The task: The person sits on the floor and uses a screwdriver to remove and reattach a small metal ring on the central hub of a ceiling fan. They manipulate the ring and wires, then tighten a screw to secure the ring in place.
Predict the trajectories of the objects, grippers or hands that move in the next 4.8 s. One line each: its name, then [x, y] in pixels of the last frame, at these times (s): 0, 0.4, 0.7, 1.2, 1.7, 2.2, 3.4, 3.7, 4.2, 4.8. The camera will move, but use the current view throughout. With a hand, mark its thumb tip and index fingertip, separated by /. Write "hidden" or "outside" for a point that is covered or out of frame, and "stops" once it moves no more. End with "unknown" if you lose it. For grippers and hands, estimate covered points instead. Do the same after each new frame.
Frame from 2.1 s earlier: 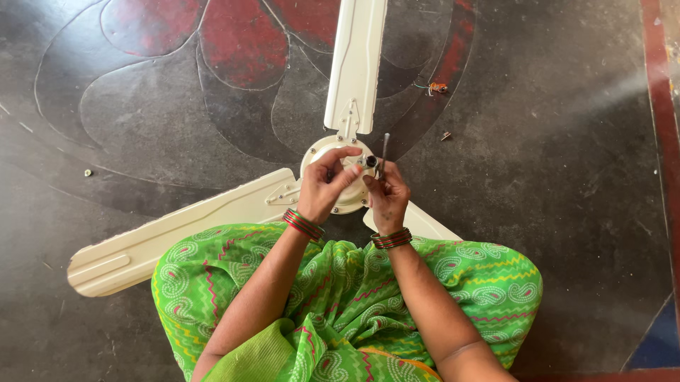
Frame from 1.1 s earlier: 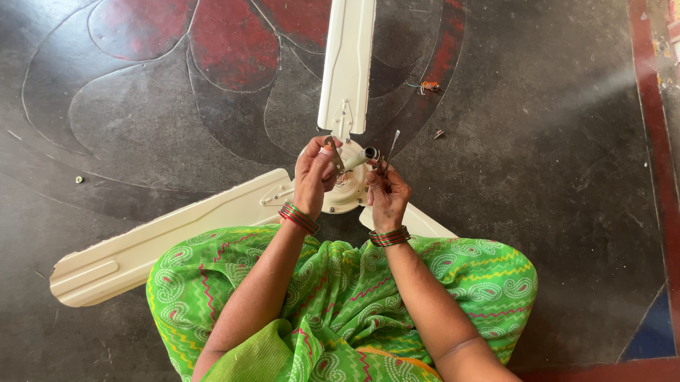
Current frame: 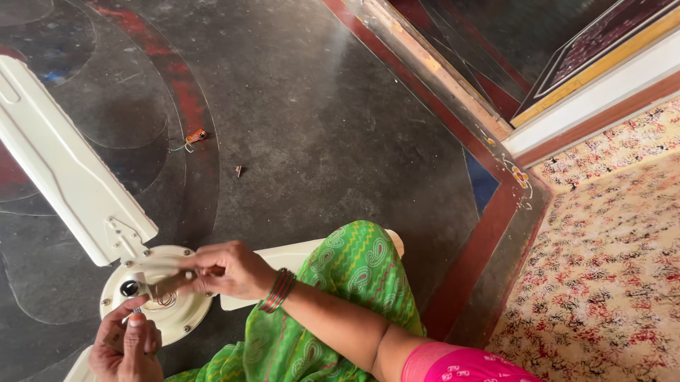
orange-handled screwdriver: [189, 276] [166, 300] [160, 295] [185, 274] [172, 280] [198, 232] [158, 288] [164, 278] [169, 280] [162, 278]
flat metal plate with holes: [165, 285] [169, 310] [167, 306] [172, 303] [176, 300] [195, 284] hidden hidden hidden [187, 304]
left hand: [134, 317]/[142, 306] [146, 322]/[153, 308] [153, 323]/[159, 315] [176, 317]/[174, 313] [186, 306]/[180, 304] [190, 304]/[198, 290] [166, 300]/[181, 290] [171, 298]/[186, 300] [170, 296]/[188, 290] [167, 300]/[178, 298]
right hand: [186, 291]/[177, 273] [192, 311]/[174, 292] [192, 306]/[175, 286] [190, 301]/[171, 272] [184, 299]/[178, 290] [201, 262]/[197, 258] [179, 300]/[170, 288] [180, 284]/[179, 278] [184, 289]/[179, 285] [178, 294]/[176, 290]

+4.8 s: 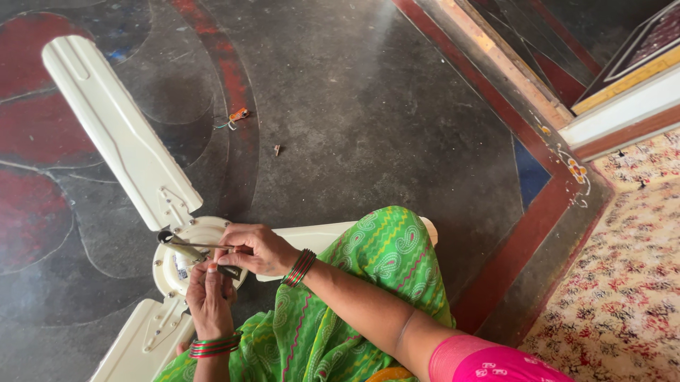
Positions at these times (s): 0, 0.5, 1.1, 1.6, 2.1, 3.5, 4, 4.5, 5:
orange-handled screwdriver: [207, 246] [208, 253] [208, 246] [206, 248] [205, 246] [200, 256] [217, 265] [290, 168] [283, 173]
flat metal plate with holes: [227, 273] [226, 278] [215, 284] [225, 292] [207, 292] [205, 285] [210, 281] [269, 185] [262, 199]
flat metal plate with holes: hidden hidden hidden hidden hidden [205, 296] [211, 291] [266, 188] [235, 200]
left hand: [210, 267]/[220, 266] [190, 271]/[204, 271] [187, 272]/[213, 267] [193, 276]/[222, 270] [180, 280]/[194, 278] [161, 293]/[180, 283] [165, 292]/[186, 281] [188, 271]/[200, 262] [214, 266]/[215, 258]
right hand: [221, 262]/[219, 258] [220, 270]/[219, 267] [217, 268]/[217, 266] [212, 272]/[213, 265] [209, 290]/[223, 268] [216, 311]/[211, 280] [224, 269]/[218, 263] [278, 179]/[279, 179] [283, 182]/[283, 174]

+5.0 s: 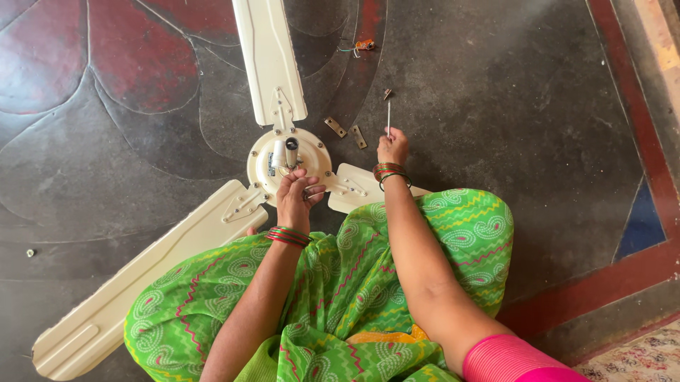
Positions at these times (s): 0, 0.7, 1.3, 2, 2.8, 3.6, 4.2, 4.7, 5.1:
orange-handled screwdriver: [389, 123] [401, 135] [405, 145] stops
metal bolt: [307, 194] hidden hidden [334, 193] [322, 191] [324, 186] stops
left hand: [301, 178]/[303, 172] [300, 179]/[308, 170] [282, 189]/[311, 178] [317, 198]/[306, 191] [321, 191]/[317, 188] [312, 189]/[312, 184] [317, 190]/[321, 186] stops
right hand: [383, 132]/[386, 124] [393, 141]/[399, 128] [313, 214]/[312, 205] [338, 178]/[332, 176] [328, 196]/[326, 192] [335, 186]/[333, 186] stops

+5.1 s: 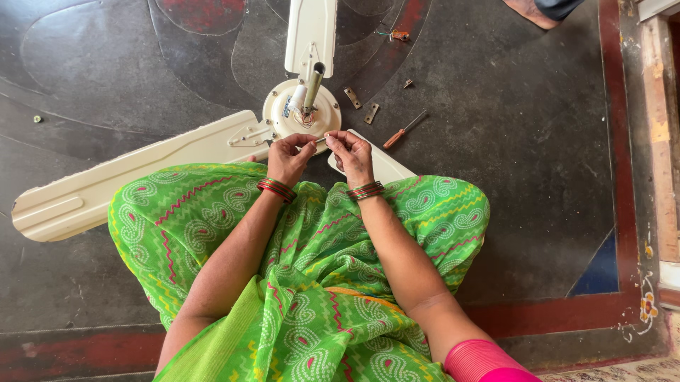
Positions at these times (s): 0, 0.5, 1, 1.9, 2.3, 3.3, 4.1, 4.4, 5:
metal bolt: [320, 139] [319, 139] [322, 141] [324, 142] [326, 140] [338, 125] [339, 101] [326, 89] [329, 90]
left hand: [313, 144]/[315, 142] [312, 144]/[313, 142] [315, 146]/[314, 144] [322, 143]/[321, 139] [322, 142]/[320, 139] [301, 77]/[295, 61] [312, 80]/[313, 75] [313, 80]/[314, 75] [323, 91]/[320, 82]
right hand: [329, 140]/[327, 137] [328, 139]/[326, 138] [330, 138]/[330, 140] [327, 140]/[326, 140] [329, 137]/[329, 138] [348, 129]/[347, 122] [349, 110]/[347, 102] [336, 97]/[335, 87] [332, 93]/[332, 88]

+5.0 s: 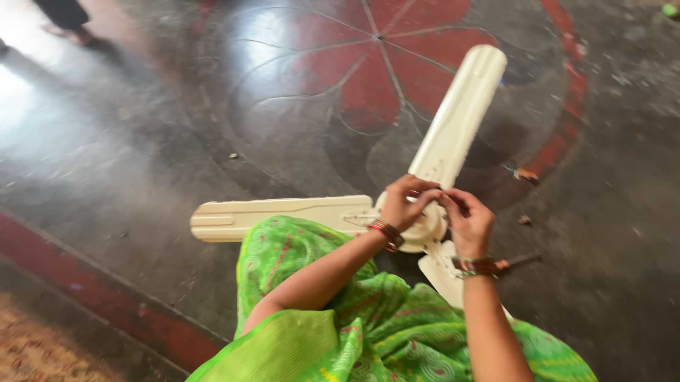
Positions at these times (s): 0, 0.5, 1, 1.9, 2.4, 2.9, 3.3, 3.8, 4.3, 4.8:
metal bolt: [442, 194] [452, 203] [453, 206] [443, 205] [442, 209] [433, 206] [434, 207] [436, 210] stops
left hand: [437, 194]/[436, 186] [440, 207]/[442, 194] [439, 204]/[442, 193] [426, 204]/[434, 191] [426, 206]/[432, 197] [418, 203]/[425, 199] [420, 204]/[426, 200] [423, 207]/[430, 202] stops
right hand: [445, 197]/[446, 193] [453, 206]/[458, 200] [458, 215]/[462, 205] [446, 213]/[449, 208] [443, 213]/[447, 208] [435, 214]/[438, 209] [437, 214]/[439, 206] [437, 217]/[441, 213] stops

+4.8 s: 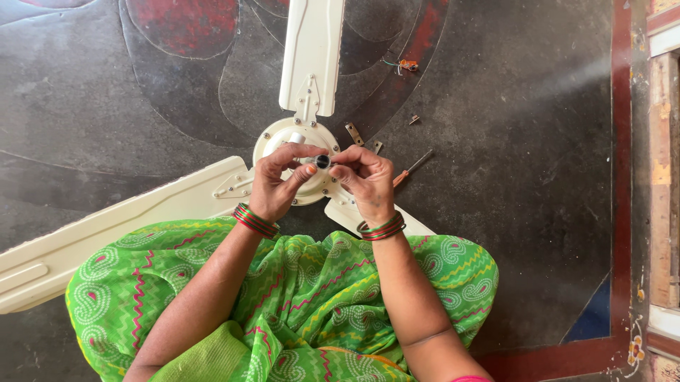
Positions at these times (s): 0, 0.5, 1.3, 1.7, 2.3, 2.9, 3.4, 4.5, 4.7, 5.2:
flat metal plate with holes: [377, 147] [377, 147] [377, 147] [375, 156] [373, 161] [324, 199] [331, 176] [323, 163] stops
metal bolt: [330, 162] [346, 162] hidden hidden hidden hidden hidden hidden [353, 175] [352, 158]
left hand: [318, 168]/[321, 154] [327, 172]/[324, 153] [301, 151]/[302, 141] [300, 150]/[303, 142] [322, 156]/[331, 154] [335, 174]/[333, 166] [332, 166]/[324, 154] [331, 168]/[328, 157] [332, 169]/[330, 156] [332, 170]/[329, 163]
right hand: [333, 171]/[334, 162] [356, 164]/[359, 161] [400, 143]/[396, 133] [368, 160]/[378, 165] [382, 162]/[385, 170] [353, 181]/[341, 185] [358, 170]/[356, 167] [361, 164]/[363, 156] [356, 165]/[357, 160] [356, 165]/[361, 154]

